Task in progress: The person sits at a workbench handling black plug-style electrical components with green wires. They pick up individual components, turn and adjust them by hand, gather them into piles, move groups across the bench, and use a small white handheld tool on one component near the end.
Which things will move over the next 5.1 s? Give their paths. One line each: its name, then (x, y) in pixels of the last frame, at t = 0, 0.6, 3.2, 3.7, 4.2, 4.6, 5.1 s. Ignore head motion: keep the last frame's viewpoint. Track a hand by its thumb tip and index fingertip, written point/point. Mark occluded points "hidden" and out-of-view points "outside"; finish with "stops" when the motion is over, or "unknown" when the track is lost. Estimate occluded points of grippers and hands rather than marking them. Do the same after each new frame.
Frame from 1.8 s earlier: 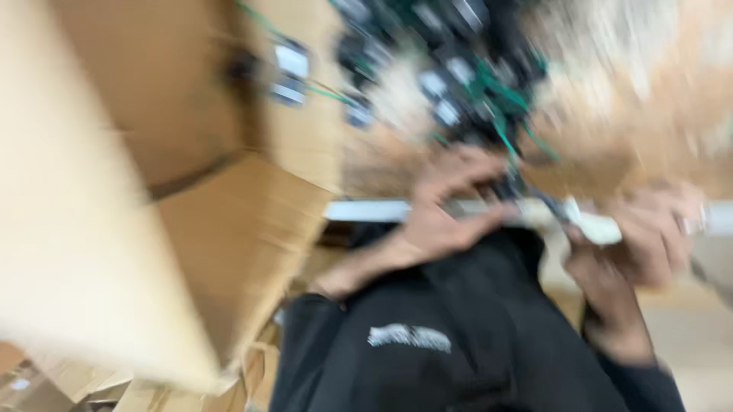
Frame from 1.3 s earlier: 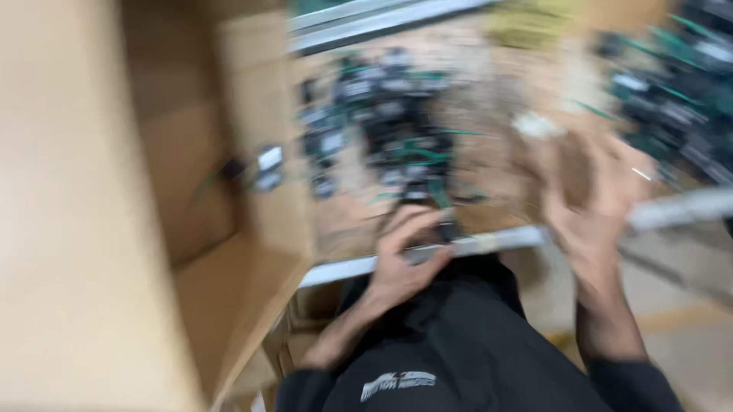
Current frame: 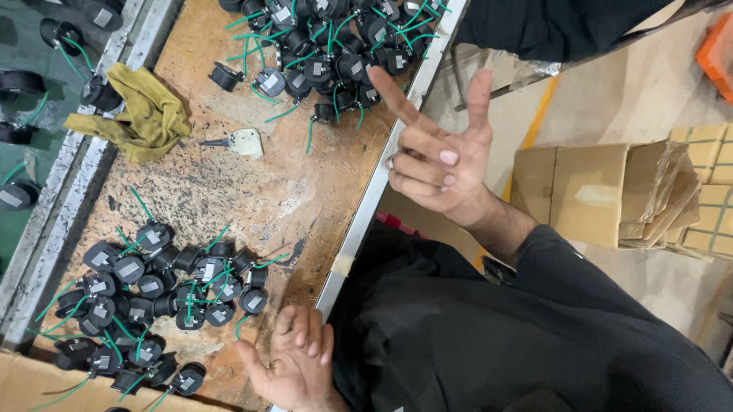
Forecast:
left hand: (237, 348)/(292, 311) (228, 353)/(284, 337) (308, 323)/(328, 317) (295, 324)/(315, 317) (299, 322)/(320, 315) (304, 304)/(323, 290) (298, 325)/(316, 313)
right hand: (494, 72)/(378, 75) (388, 231)/(316, 301) unknown

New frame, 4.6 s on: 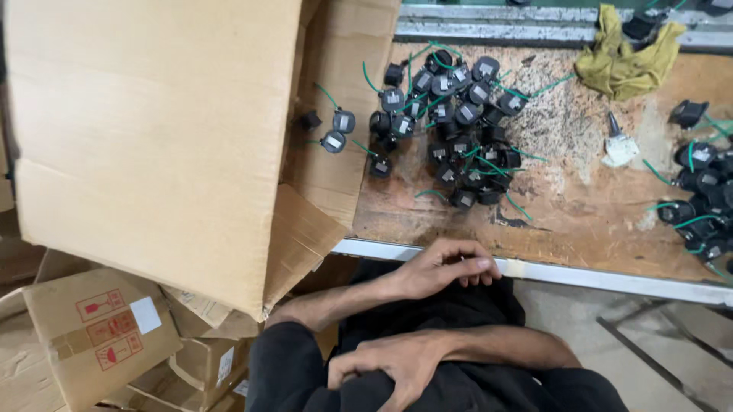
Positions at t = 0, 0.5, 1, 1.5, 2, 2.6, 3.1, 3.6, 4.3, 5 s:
black component with green wire: (489, 195) (489, 195) (489, 195) (489, 195) (489, 195) (489, 195) (518, 251) (551, 246) hidden hidden
bunch of black components with green wires: hidden hidden hidden (518, 200) (550, 208) (551, 235) (552, 257) (565, 246) (542, 213) (543, 252)
left hand: (482, 261)/(492, 272) (473, 263)/(482, 275) (456, 251)/(465, 259) (489, 313)/(502, 290) outside unknown
right hand: outside/(350, 392) outside/(331, 403) (481, 324)/(481, 304) (559, 226)/(563, 229) (536, 218)/(563, 197) (484, 228)/(496, 208) (508, 261)/(529, 241) (531, 258)/(550, 229) (500, 207)/(517, 180) (518, 258)/(535, 235)

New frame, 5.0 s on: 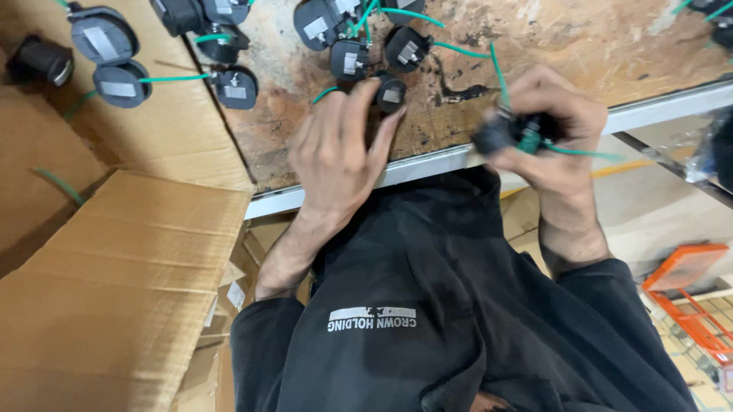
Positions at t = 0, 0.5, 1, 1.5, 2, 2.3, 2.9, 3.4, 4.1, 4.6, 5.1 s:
bunch of black components with green wires: (515, 133) (497, 157) (493, 156) (537, 165) (494, 153) (513, 165) (512, 131) (492, 125) (492, 125) (505, 141) (512, 146)
black component with green wire: (388, 94) (443, 140) (475, 142) hidden hidden hidden hidden hidden hidden hidden hidden
black component with green wire: (407, 48) (407, 48) (407, 48) (409, 86) (451, 134) (512, 145) (517, 103) (502, 91) hidden hidden hidden
black component with green wire: (349, 59) (349, 59) (349, 59) (349, 59) (349, 59) (349, 59) (400, 98) (449, 126) hidden hidden hidden
black component with green wire: (317, 23) (317, 23) (317, 23) (317, 23) (317, 23) (317, 23) (317, 23) (317, 23) (387, 86) (455, 131) (455, 144)
black component with green wire: hidden hidden hidden hidden hidden hidden outside outside outside outside (398, 90)
left hand: (395, 109)/(371, 83) (431, 155)/(444, 132) (451, 162)/(435, 121) (410, 114)/(428, 68) (436, 158)/(435, 119) (411, 130)/(402, 97) (390, 115)/(386, 72) (403, 123)/(397, 103) (337, 77)/(347, 65) (387, 83)/(416, 28) (347, 76)/(348, 55)
right hand: (481, 163)/(500, 113) (478, 168)/(489, 130) (479, 167)/(484, 119) (588, 173)/(539, 144) (451, 169)/(476, 115) (542, 150)/(497, 120) (553, 110)/(500, 94) (542, 96)/(484, 90) (538, 75)/(478, 79) (543, 99)/(480, 93) (539, 95)/(479, 104)

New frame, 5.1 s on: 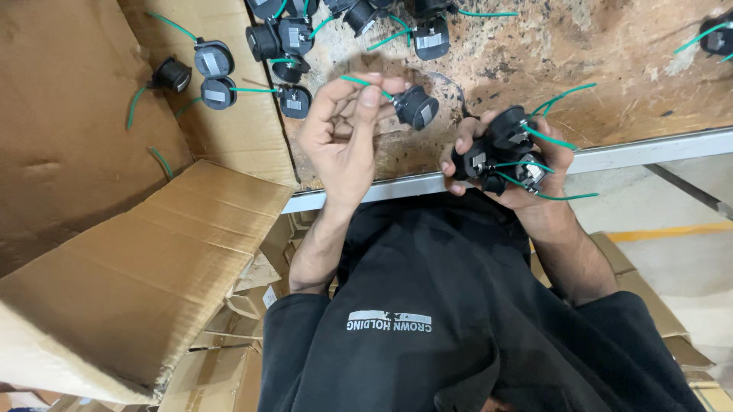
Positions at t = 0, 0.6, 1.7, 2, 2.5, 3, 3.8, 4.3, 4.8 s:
small white handheld tool with dark tip: outside outside outside outside outside outside (513, 165) (515, 170) (524, 173)
bunch of black components with green wires: (502, 151) (496, 149) outside outside outside hidden hidden hidden hidden
black component with green wire: (416, 108) (457, 136) hidden hidden hidden hidden hidden hidden hidden
black component with green wire: hidden hidden (411, 136) (403, 136) (412, 121) (413, 121) (438, 134) (440, 146) (441, 144)
left hand: (372, 93)/(375, 78) (443, 159)/(445, 115) (414, 157)/(402, 116) (410, 156)/(399, 115) (424, 144)/(411, 99) (421, 143)/(409, 98) (442, 160)/(428, 118) (443, 169)/(432, 130) (444, 169)/(433, 130)
right hand: (550, 120)/(491, 125) (538, 123)/(472, 126) (620, 58)/outside (619, 74)/(642, 41) outside (548, 34)/(572, 4) (495, 168)/(519, 148) (495, 176)/(515, 157) (494, 173)/(513, 156)

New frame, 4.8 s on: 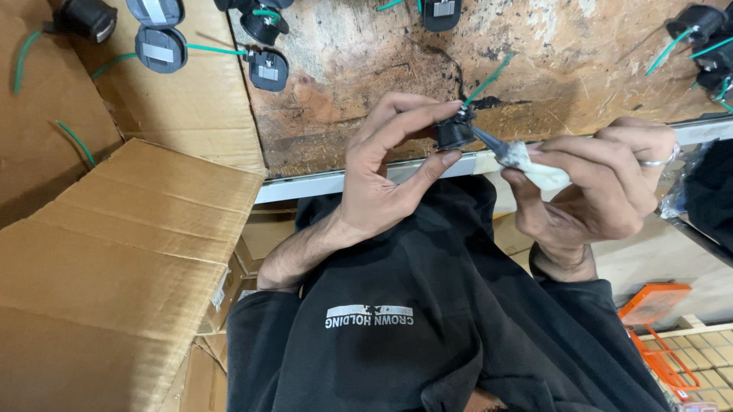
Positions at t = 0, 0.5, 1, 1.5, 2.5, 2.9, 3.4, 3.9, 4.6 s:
small white handheld tool with dark tip: (526, 164) (523, 162) (540, 156) (607, 60) stops
black component with green wire: (455, 132) (449, 126) (450, 130) (495, 157) hidden hidden hidden hidden hidden
black component with green wire: hidden hidden hidden hidden hidden (504, 135) (504, 135) (567, 140) (497, 150)
left hand: (453, 158)/(449, 115) (450, 154)/(445, 112) (448, 157)/(445, 113) (461, 187)/(480, 145) (385, 113)/(306, 48) (412, 130)/(393, 78) (433, 131)/(411, 81) (449, 127)/(444, 107) (449, 161)/(443, 152)
right hand: (502, 163)/(527, 148) (510, 163)/(534, 152) (530, 150)/(559, 142) (561, 137)/(557, 134) (418, 92)/outside (514, 120)/(560, 82) (501, 168)/(541, 135) (551, 159)/(567, 116) (456, 169)/(474, 128)

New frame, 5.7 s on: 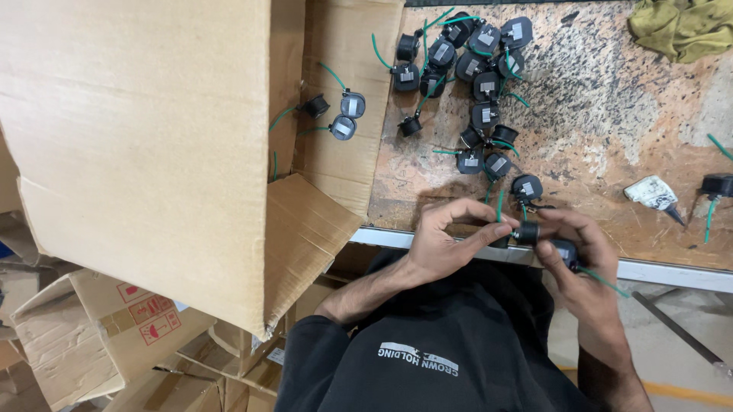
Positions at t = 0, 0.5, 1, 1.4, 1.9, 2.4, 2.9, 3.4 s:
small white handheld tool with dark tip: (654, 195) (654, 195) (654, 195) (654, 195) (654, 195) (654, 195) (652, 232) (587, 268)
black component with green wire: (561, 254) (569, 241) (576, 261) (567, 263) (660, 270) hidden hidden hidden
black component with green wire: (526, 233) (511, 230) (534, 247) hidden hidden hidden hidden hidden
black component with green wire: (499, 239) (476, 245) (492, 256) (503, 258) (494, 250) (494, 240) (512, 242) (526, 249)
left hand: (500, 230)/(501, 222) (476, 226)/(474, 220) (491, 230)/(486, 229) (498, 233)/(489, 232) (506, 262)/(502, 219) (498, 253)/(493, 215) (508, 251)/(508, 217) (516, 254)/(519, 219)
right hand: (538, 246)/(548, 214) (560, 253)/(578, 223) (526, 266)/(557, 233) (512, 284)/(553, 244) (634, 258)/(680, 245) unknown

